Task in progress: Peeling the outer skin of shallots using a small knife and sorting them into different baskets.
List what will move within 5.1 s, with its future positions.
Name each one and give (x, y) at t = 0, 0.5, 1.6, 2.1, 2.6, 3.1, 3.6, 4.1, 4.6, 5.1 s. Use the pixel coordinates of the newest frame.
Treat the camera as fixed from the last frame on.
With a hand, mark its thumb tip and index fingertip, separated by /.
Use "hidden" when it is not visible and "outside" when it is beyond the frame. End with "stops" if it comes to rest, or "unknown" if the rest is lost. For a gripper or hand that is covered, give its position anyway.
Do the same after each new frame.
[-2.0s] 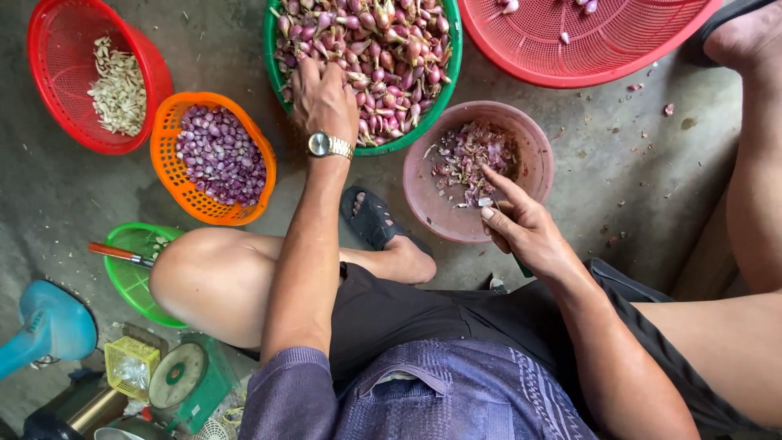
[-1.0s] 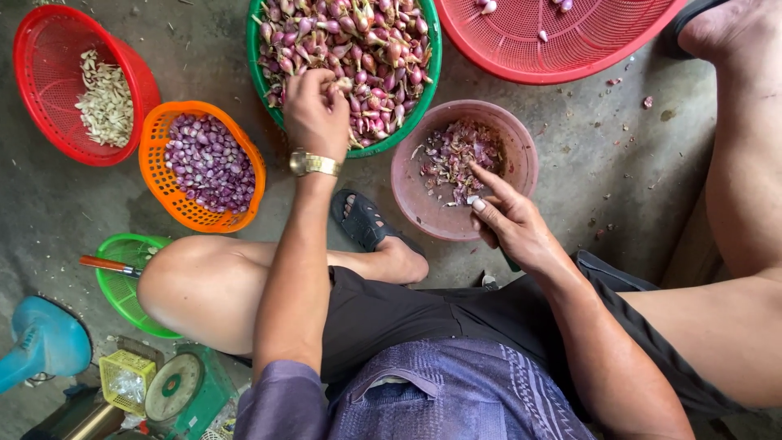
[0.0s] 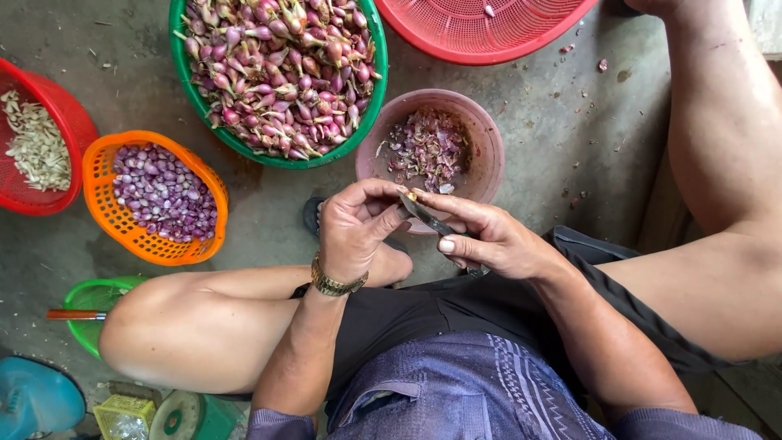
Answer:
small green-handled knife: (445, 229) (450, 227) (447, 224) (459, 227) (454, 226) (449, 229) (457, 224) (463, 219) (459, 218) (457, 224)
small purple shallot: (408, 198) (420, 201) (419, 198) (432, 201) (422, 199) (419, 204) (420, 199) (429, 193) (421, 192) (421, 193)
left hand: (410, 210)/(399, 192) (426, 216)/(411, 203) (422, 211)/(406, 197) (431, 209)/(427, 197) (422, 214)/(408, 196) (420, 213)/(406, 200) (423, 207)/(416, 181) (423, 201)/(417, 178) (414, 198)/(409, 183) (417, 203)/(408, 181)
right hand: (441, 247)/(412, 194) (447, 238)/(419, 193) (446, 241)/(422, 192) (450, 215)/(436, 182) (453, 234)/(427, 192) (451, 243)/(424, 196) (455, 231)/(434, 193) (459, 229)/(435, 170) (457, 228)/(438, 184) (458, 232)/(428, 171)

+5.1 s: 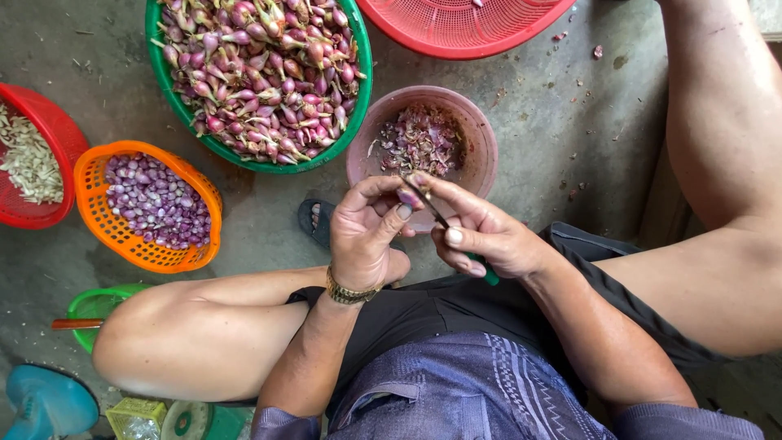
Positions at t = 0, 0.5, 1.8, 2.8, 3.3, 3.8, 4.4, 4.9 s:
small green-handled knife: (446, 226) (447, 220) (446, 220) (458, 190) (475, 185) (441, 211) (443, 204) (434, 212)
small purple shallot: (409, 196) (412, 197) (406, 192) (395, 183) outside hidden hidden hidden
left hand: (406, 206)/(396, 183) (412, 205)/(401, 190) (401, 203)/(393, 183) (394, 193)/(387, 176) (243, 83)/(241, 78) (270, 106)/(273, 106) (269, 111)/(270, 102) (312, 143)/(326, 124)
right hand: (447, 235)/(415, 173) (453, 226)/(423, 182) (445, 228)/(423, 182) (454, 189)/(444, 139) (454, 187)/(449, 193) (427, 212)/(414, 165) (428, 207)/(419, 159) (436, 212)/(412, 177)

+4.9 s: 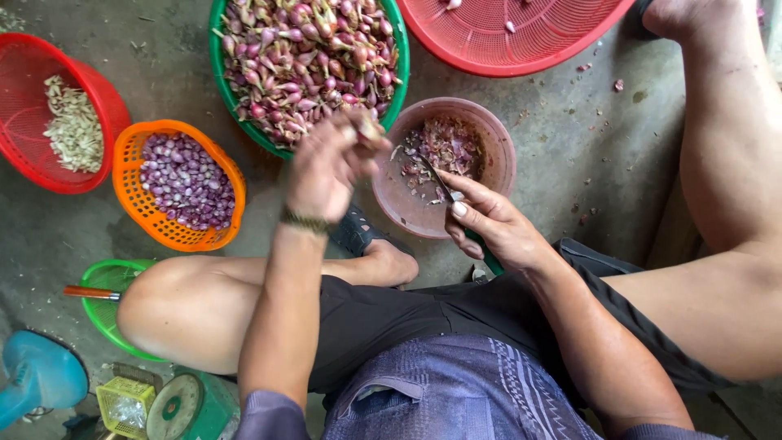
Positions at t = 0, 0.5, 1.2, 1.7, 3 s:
small green-handled knife: (456, 208) (459, 213) (461, 219) (461, 219) (477, 199)
small pinkish shallot: (365, 130) (427, 192) (429, 182) (428, 181) (418, 179)
left hand: (348, 129)/(364, 113) (428, 199)/(418, 171) (436, 194)/(421, 178) (442, 202)/(420, 189) (421, 183)/(417, 169)
right hand: (459, 208)/(438, 173) (465, 214)/(440, 180) (459, 230)/(443, 178) (460, 231)/(443, 185) (475, 202)/(462, 153)

